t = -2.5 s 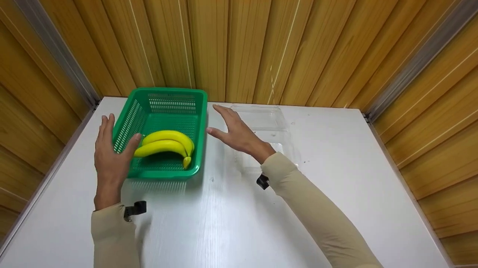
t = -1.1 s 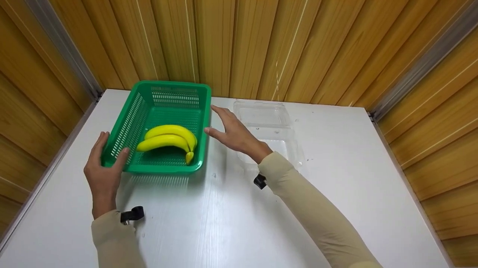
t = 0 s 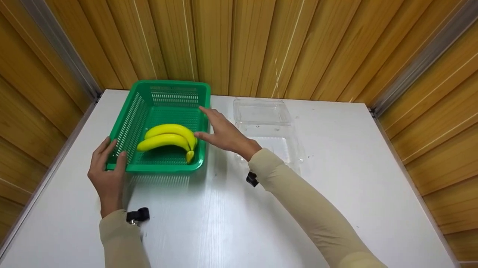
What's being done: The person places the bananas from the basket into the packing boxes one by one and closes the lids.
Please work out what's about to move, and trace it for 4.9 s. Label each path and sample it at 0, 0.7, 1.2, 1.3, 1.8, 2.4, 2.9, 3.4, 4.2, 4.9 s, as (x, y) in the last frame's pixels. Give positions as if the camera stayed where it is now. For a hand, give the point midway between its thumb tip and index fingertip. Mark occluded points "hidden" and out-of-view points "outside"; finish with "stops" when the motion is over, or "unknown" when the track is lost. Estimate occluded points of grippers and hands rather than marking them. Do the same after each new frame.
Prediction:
bunch of yellow bananas: (171, 138) (171, 138) (171, 138) (171, 138) (171, 138) (168, 139) (168, 139) (168, 140) (165, 127) (172, 113)
right hand: (200, 122) (189, 127) (184, 129) (183, 130) (177, 133) (179, 140) (176, 139) (176, 139) (180, 128) (188, 115)

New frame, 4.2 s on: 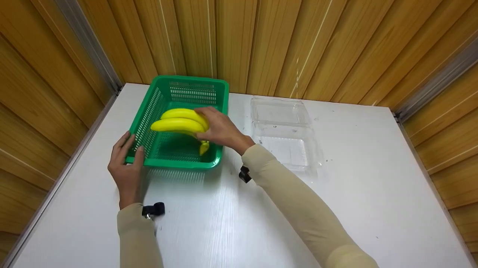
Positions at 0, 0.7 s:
bunch of yellow bananas: (184, 123) (191, 109)
right hand: (198, 125) (207, 113)

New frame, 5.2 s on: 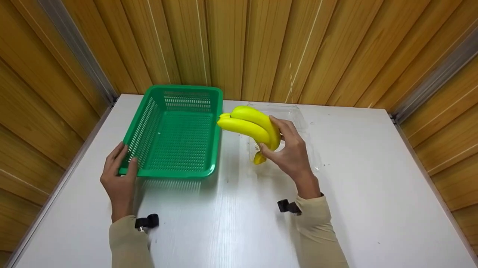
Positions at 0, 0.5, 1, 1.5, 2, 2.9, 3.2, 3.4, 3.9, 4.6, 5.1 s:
bunch of yellow bananas: (255, 126) (261, 125) (270, 125) (276, 126) (281, 129) (286, 131) (286, 132) (287, 132) stops
right hand: (269, 133) (276, 132) (284, 132) (291, 133) (295, 135) (299, 137) stops

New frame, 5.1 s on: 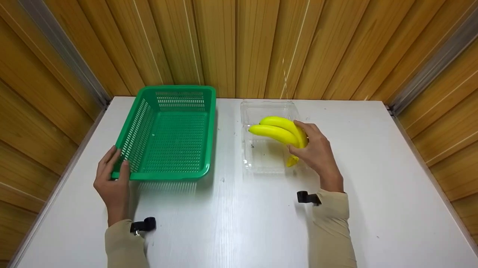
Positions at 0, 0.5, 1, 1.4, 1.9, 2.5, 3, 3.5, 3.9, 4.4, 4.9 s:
bunch of yellow bananas: (282, 132) (282, 134) (281, 135) (280, 135) (280, 137) (279, 138) (279, 138) (276, 141) stops
right hand: (296, 136) (295, 138) (294, 139) (293, 140) (293, 140) (292, 142) (293, 142) (293, 141) (294, 139) (299, 132) (302, 127)

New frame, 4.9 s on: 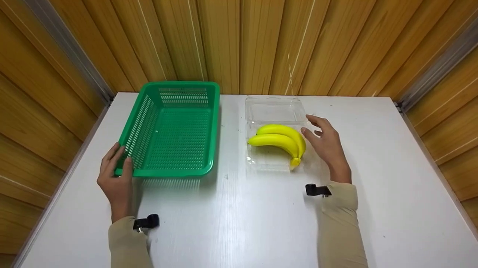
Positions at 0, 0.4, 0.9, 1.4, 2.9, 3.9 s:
left hand: (129, 154) (130, 154) (130, 154) (129, 154) (130, 141) (173, 132)

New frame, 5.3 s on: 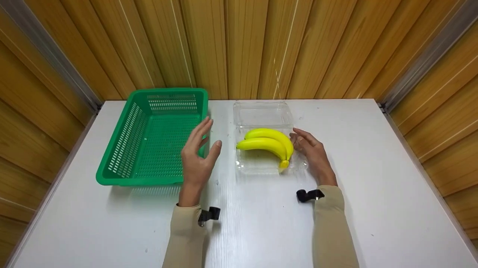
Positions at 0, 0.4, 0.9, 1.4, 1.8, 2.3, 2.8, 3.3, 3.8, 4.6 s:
left hand: (220, 133) (232, 133) (240, 133) (244, 131) (244, 133) (244, 138) (242, 142) (239, 145) stops

